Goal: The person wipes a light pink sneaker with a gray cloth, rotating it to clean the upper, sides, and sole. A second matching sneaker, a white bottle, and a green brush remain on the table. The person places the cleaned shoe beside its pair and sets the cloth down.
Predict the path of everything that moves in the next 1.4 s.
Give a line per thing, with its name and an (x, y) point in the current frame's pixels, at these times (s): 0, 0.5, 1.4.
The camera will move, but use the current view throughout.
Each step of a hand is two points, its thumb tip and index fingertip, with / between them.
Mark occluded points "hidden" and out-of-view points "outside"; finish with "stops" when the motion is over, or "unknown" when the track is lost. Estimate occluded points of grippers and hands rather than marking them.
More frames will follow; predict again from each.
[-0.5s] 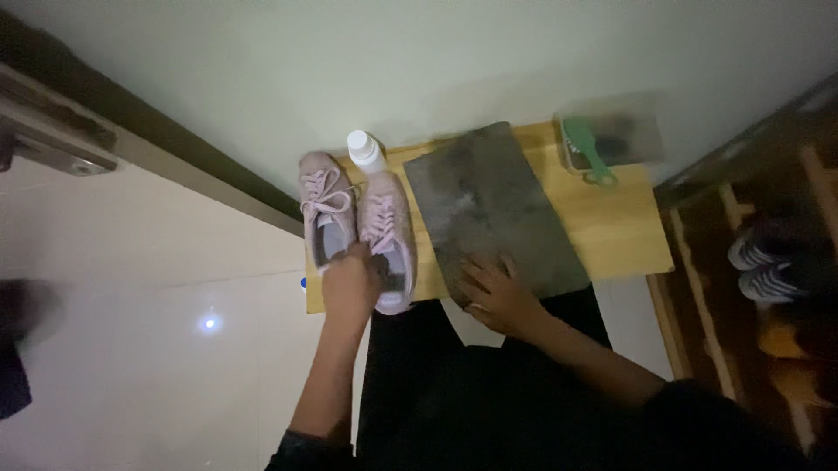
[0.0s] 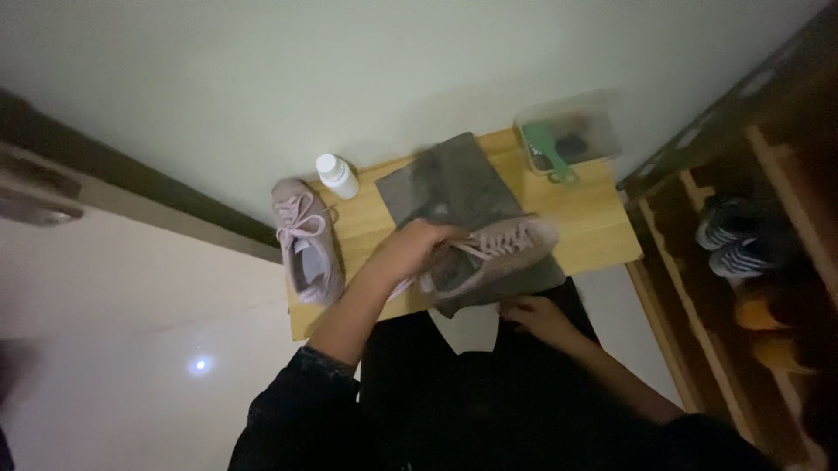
light pink sneaker: (487, 256) (483, 257) (446, 234)
gray cloth: (465, 213) (475, 217) (414, 237)
left hand: (445, 247)/(466, 237) (419, 186)/(409, 159) (356, 248)/(347, 231)
right hand: (502, 308)/(503, 304) (506, 291)/(505, 304) (497, 209)/(491, 205)

